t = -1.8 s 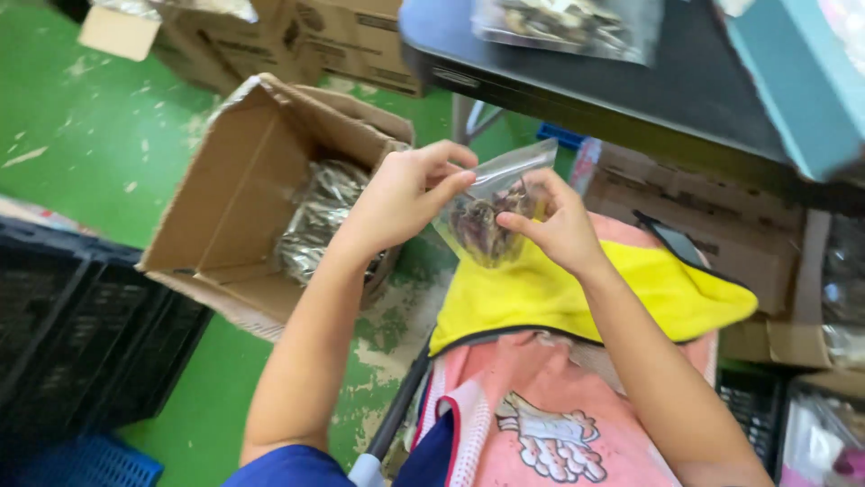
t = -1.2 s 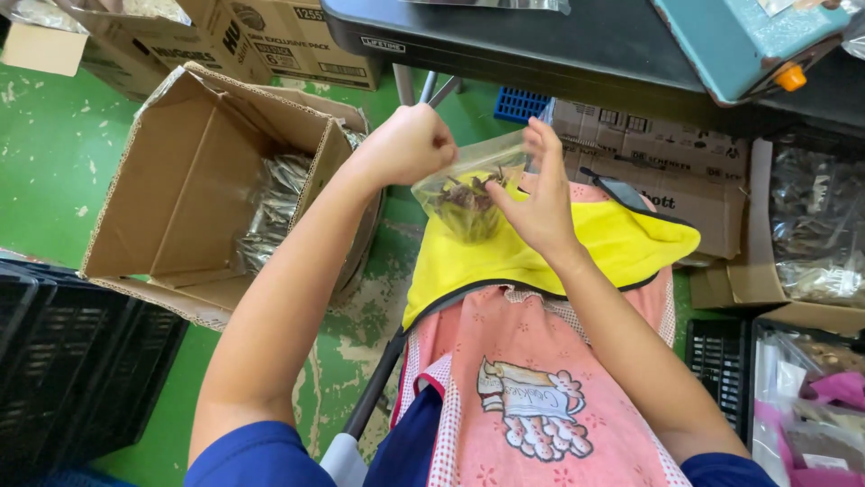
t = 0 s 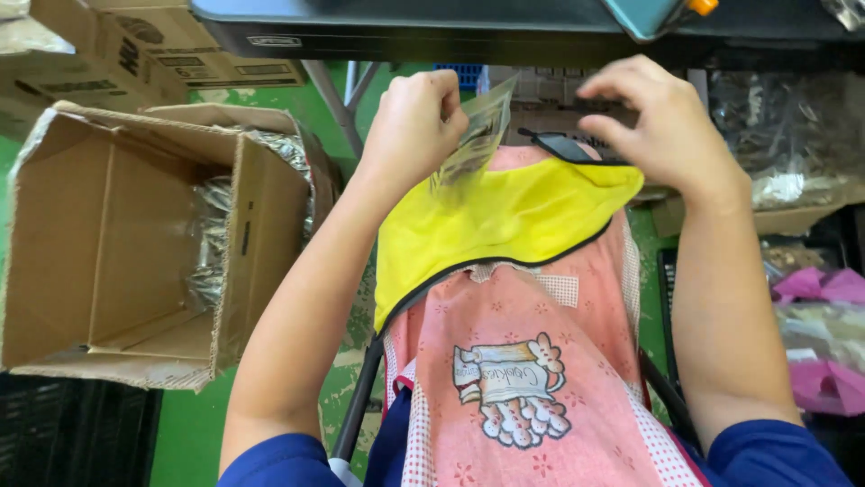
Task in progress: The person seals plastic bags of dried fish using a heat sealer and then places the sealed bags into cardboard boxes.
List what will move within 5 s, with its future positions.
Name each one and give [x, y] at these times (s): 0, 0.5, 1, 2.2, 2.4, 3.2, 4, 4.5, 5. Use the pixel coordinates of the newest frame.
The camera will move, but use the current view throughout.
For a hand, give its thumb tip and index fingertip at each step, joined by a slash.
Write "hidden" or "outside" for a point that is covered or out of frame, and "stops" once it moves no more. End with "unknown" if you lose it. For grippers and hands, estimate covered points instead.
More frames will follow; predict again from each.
clear zip bag of dried fish: [472, 146] [445, 154] [416, 189] [417, 182] [417, 183] [415, 164] [410, 188] [408, 202] [408, 173]
yellow and grey cloth: [493, 219] [518, 200] [444, 221] [453, 220] [449, 220] [456, 217] [434, 238] [436, 216] [436, 213]
left hand: [443, 114]/[439, 125] [419, 114]/[420, 128] [393, 107]/[398, 115] [436, 148]/[425, 125] [429, 156]/[422, 128] [408, 113]/[403, 107] [486, 119]/[490, 106] [411, 136]/[407, 120] [405, 132]/[395, 124]
right hand: [585, 125]/[583, 98] [650, 94]/[649, 85] [420, 171]/[411, 152] [422, 139]/[430, 96] [422, 142]/[405, 105] [438, 149]/[409, 90] [404, 195]/[393, 173] [411, 115]/[429, 62] [440, 128]/[406, 75]

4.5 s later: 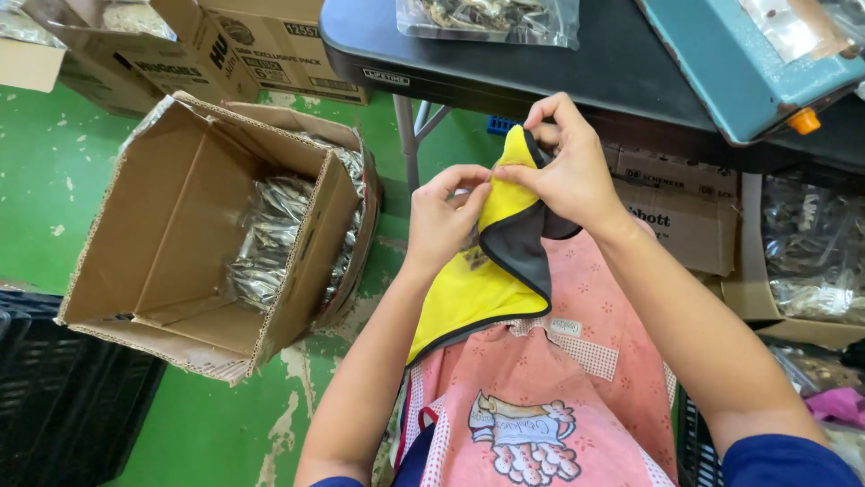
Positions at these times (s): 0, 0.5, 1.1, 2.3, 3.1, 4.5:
clear zip bag of dried fish: [472, 246] [479, 220] [477, 213] [498, 206] [485, 279] [481, 269]
yellow and grey cloth: [493, 264] [494, 263] [493, 273] [533, 259] stops
left hand: [489, 186]/[489, 172] [485, 182]/[477, 173] [465, 174]/[457, 167] [497, 243]/[496, 193] [474, 337]/[502, 280] [484, 332]/[510, 271]
right hand: [498, 170]/[528, 127] [522, 187]/[505, 135] [540, 214]/[508, 170] [537, 219]/[537, 191] [521, 273]/[516, 271] [497, 248]/[501, 247]

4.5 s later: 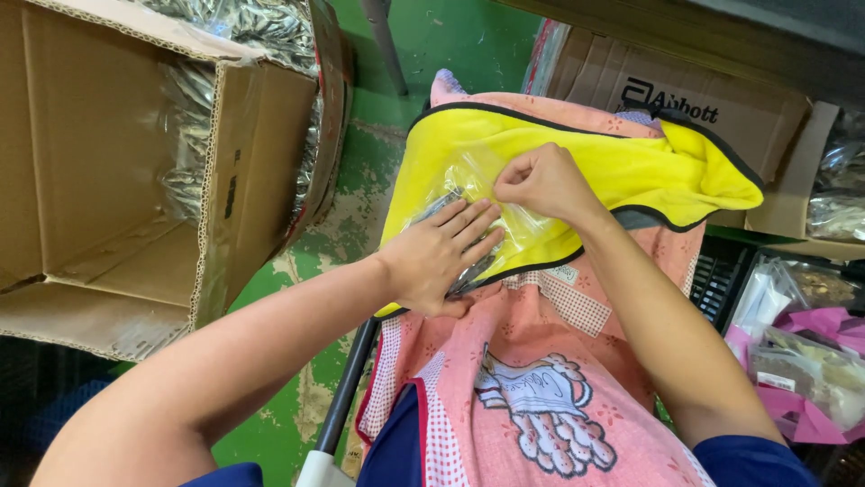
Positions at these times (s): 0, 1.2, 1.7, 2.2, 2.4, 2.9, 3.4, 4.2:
clear zip bag of dried fish: [466, 223] [458, 228] [698, 84] outside outside outside outside outside
left hand: [465, 304]/[502, 231] [472, 288]/[484, 224] [508, 194]/[517, 83] outside outside outside outside outside
right hand: [489, 195]/[495, 191] [478, 199]/[482, 186] outside unknown

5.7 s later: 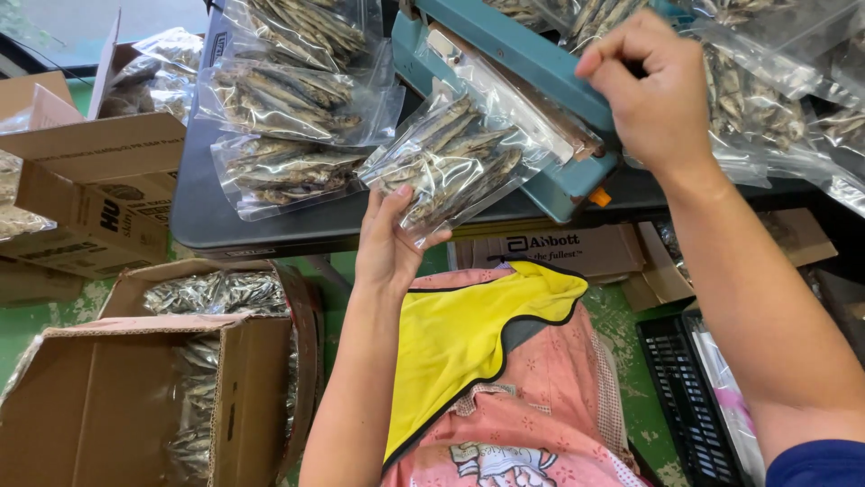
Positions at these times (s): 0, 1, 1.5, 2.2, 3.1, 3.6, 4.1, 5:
clear zip bag of dried fish: [453, 162] [742, 102] [674, 124] hidden hidden hidden hidden hidden
clear zip bag of dried fish: [291, 101] [291, 101] [291, 101] [400, 297] [383, 367] [389, 346] [415, 313] [395, 349]
yellow and grey cloth: [457, 331] [457, 331] [457, 331] [457, 331] [457, 331] [457, 331] [456, 341] [420, 384]
teal heat sealer: [514, 101] [539, 241] stops
left hand: [411, 190]/[402, 176] [621, 244]/[636, 230] [421, 159]/[407, 130] [337, 302]/[335, 284] [372, 343]/[368, 345] [356, 325]/[351, 333] [385, 333]/[377, 347] [372, 308]/[366, 316]
right hand: [597, 59]/[583, 75] [722, 75]/[714, 75] [504, 205]/[493, 184] [404, 367]/[401, 302] [371, 370]/[388, 357] [400, 394]/[413, 379] [560, 293]/[579, 297] [398, 350]/[393, 338]

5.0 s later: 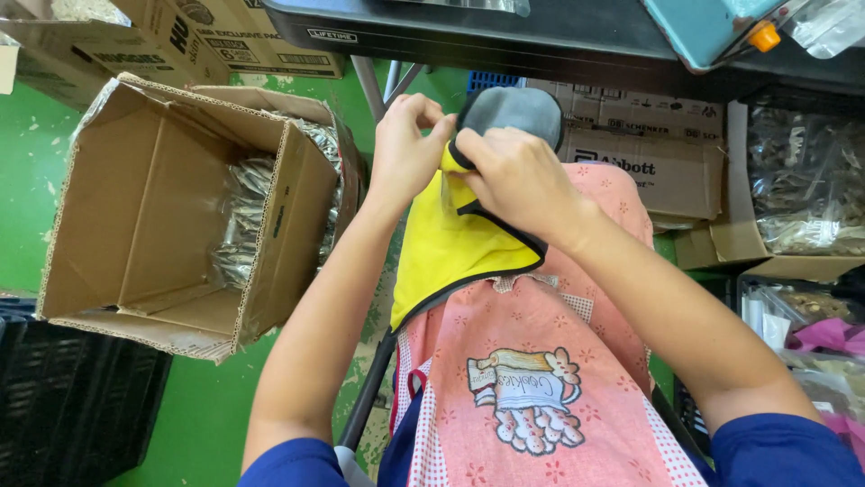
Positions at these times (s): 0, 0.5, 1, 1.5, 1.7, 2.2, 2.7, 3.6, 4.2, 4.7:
clear zip bag of dried fish: [451, 193] [458, 194] [458, 193] [449, 193] [450, 205] [450, 214] hidden hidden [455, 188] [469, 182]
yellow and grey cloth: [466, 237] [479, 231] [483, 228] [482, 242] [470, 252] [478, 226] [486, 225] [489, 228] [498, 243] [539, 227]
left hand: [450, 121]/[441, 130] [467, 153]/[467, 149] [463, 145]/[467, 144] [434, 112]/[434, 109] [488, 118]/[490, 112] [476, 152]/[473, 122] [468, 148]/[470, 148] [460, 133]/[458, 132] [428, 135]/[427, 135] [440, 138]/[439, 136]
right hand: [466, 174]/[467, 152] [474, 151]/[471, 124] [472, 149]/[473, 119] [487, 202]/[497, 180] [457, 234]/[479, 228] [473, 139]/[483, 121] [475, 134]/[492, 104] [471, 147]/[469, 103] [523, 174]/[524, 138] [546, 213]/[546, 129]

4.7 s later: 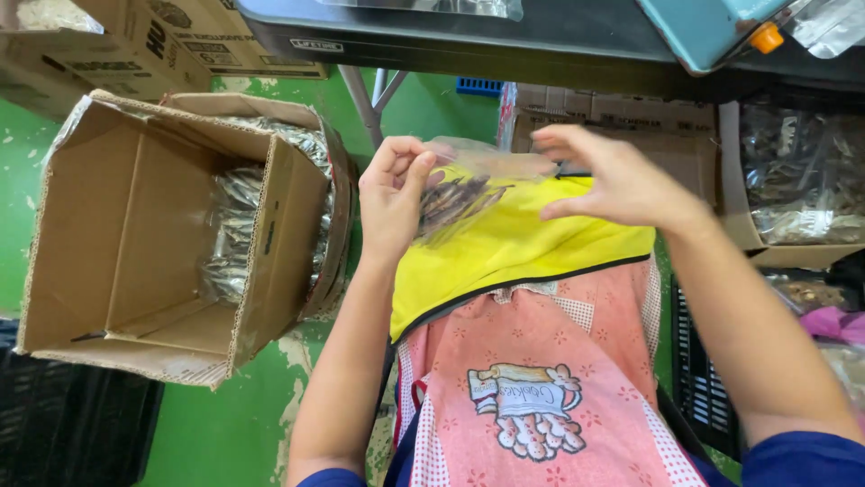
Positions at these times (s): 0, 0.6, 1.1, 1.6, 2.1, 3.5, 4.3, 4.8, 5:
clear zip bag of dried fish: [462, 193] [451, 259] [458, 246] [460, 243] [460, 243] [450, 254] [488, 140] outside outside
teal heat sealer: [714, 24] [714, 24] [714, 24] [714, 24] [714, 24] [714, 24] [714, 24] outside outside
left hand: [431, 150]/[429, 149] [457, 226]/[448, 206] [470, 304]/[479, 237] [471, 298]/[484, 232] [469, 297]/[482, 231] [466, 291]/[473, 228] [364, 181]/[420, 147] outside outside
right hand: [542, 222]/[539, 135] [487, 233]/[485, 235] [503, 244]/[488, 234] [495, 233]/[502, 236] [482, 228]/[488, 228] [430, 201]/[435, 200] [592, 87]/[584, 98] outside outside

